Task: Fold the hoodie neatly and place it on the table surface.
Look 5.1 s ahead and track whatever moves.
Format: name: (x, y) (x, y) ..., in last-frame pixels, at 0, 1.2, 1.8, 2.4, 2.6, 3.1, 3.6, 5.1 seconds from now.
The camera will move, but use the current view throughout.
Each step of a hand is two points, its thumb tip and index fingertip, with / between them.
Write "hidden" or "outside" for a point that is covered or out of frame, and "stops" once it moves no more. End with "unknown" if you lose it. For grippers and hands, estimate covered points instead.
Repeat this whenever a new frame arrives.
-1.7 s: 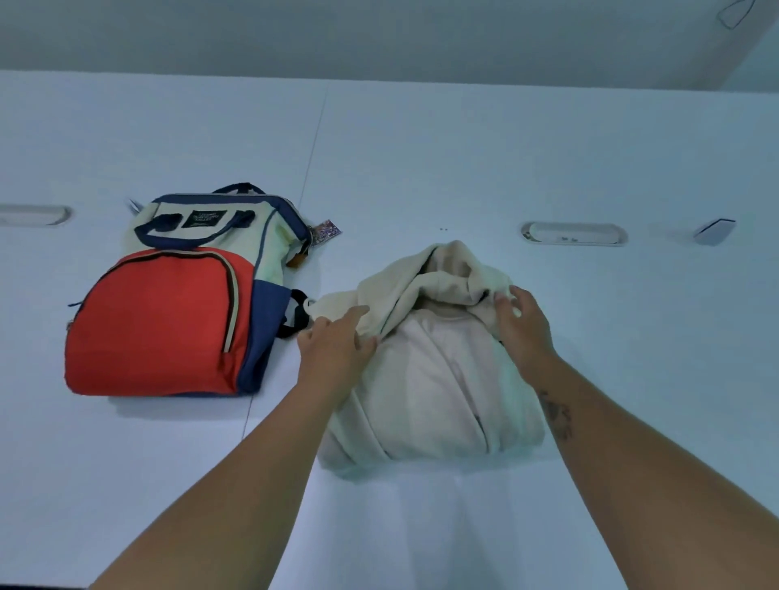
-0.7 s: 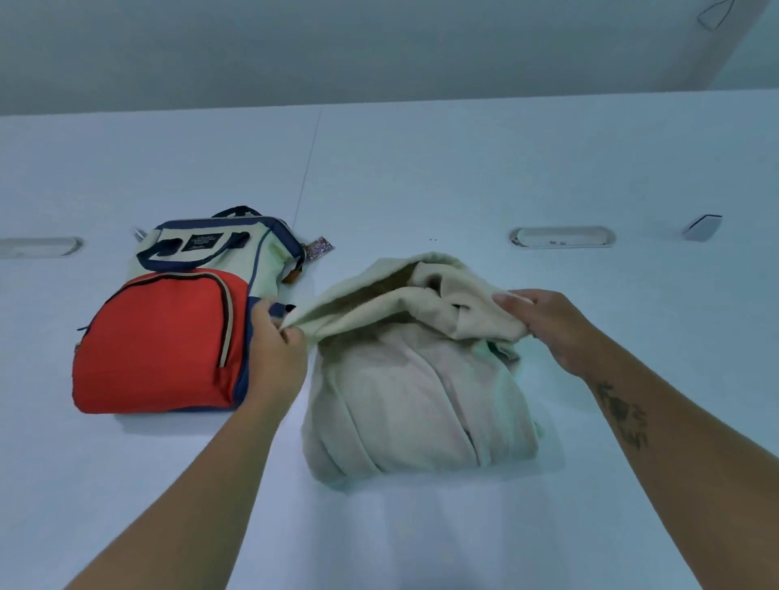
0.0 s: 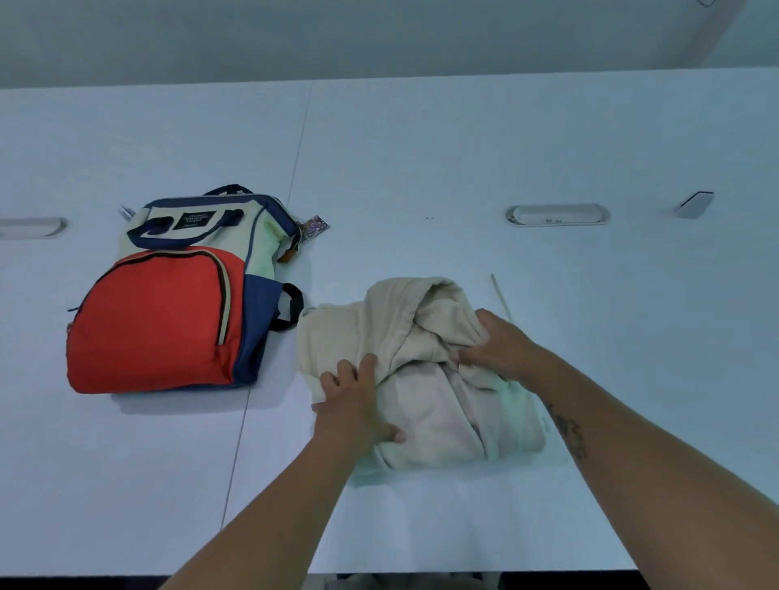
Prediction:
beige hoodie: (420, 377) (410, 357) (415, 393) (413, 413) (408, 415) (406, 408) (406, 408) (383, 352)
left hand: (408, 436)/(370, 359) (301, 385)/(311, 401) (321, 432)/(337, 428) (332, 320)/(316, 333) (307, 333)/(303, 353) (332, 318)/(319, 335) (334, 306)/(319, 328) (363, 400)/(332, 362)
right hand: (449, 351)/(463, 333) (527, 373)/(516, 377) (514, 404)/(497, 403) (499, 347)/(493, 341) (501, 316)/(498, 325) (491, 299)/(486, 313) (457, 315)/(462, 309) (430, 345)/(448, 314)

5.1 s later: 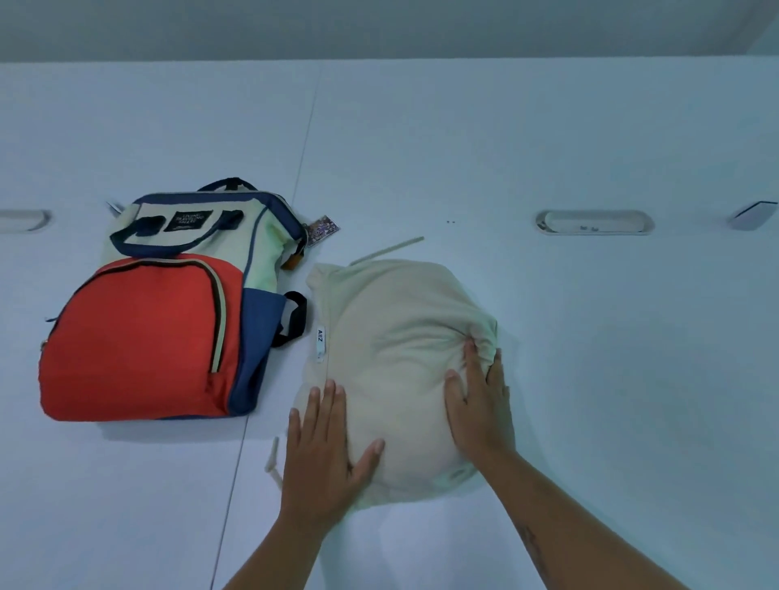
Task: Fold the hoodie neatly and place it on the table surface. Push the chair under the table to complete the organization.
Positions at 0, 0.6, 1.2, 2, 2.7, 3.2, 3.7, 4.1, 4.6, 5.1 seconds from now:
beige hoodie: (397, 377) (387, 331) stops
left hand: (376, 439)/(340, 389) (340, 434)/(302, 389) (322, 488)/(286, 441) outside outside outside outside outside outside outside
right hand: (452, 374)/(472, 338) (459, 407)/(479, 375) (446, 470)/(465, 429) outside/(486, 569) outside outside outside outside outside outside

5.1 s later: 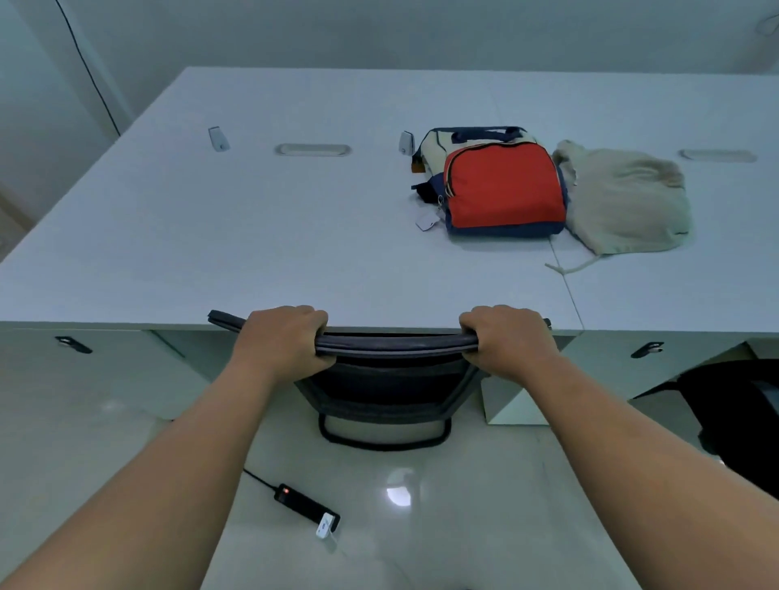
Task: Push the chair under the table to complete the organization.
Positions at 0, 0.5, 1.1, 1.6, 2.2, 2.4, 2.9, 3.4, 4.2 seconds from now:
black mesh office chair: (736, 414) (736, 414) (736, 414) (736, 414) (736, 414) (736, 414) outside outside outside
left hand: (335, 350)/(316, 335) (356, 353)/(328, 300) (397, 273)/(368, 189) (774, 417)/(756, 313) outside outside outside outside outside
right hand: (465, 340)/(472, 337) (435, 349)/(451, 300) (539, 279)/(573, 217) outside outside outside outside outside outside

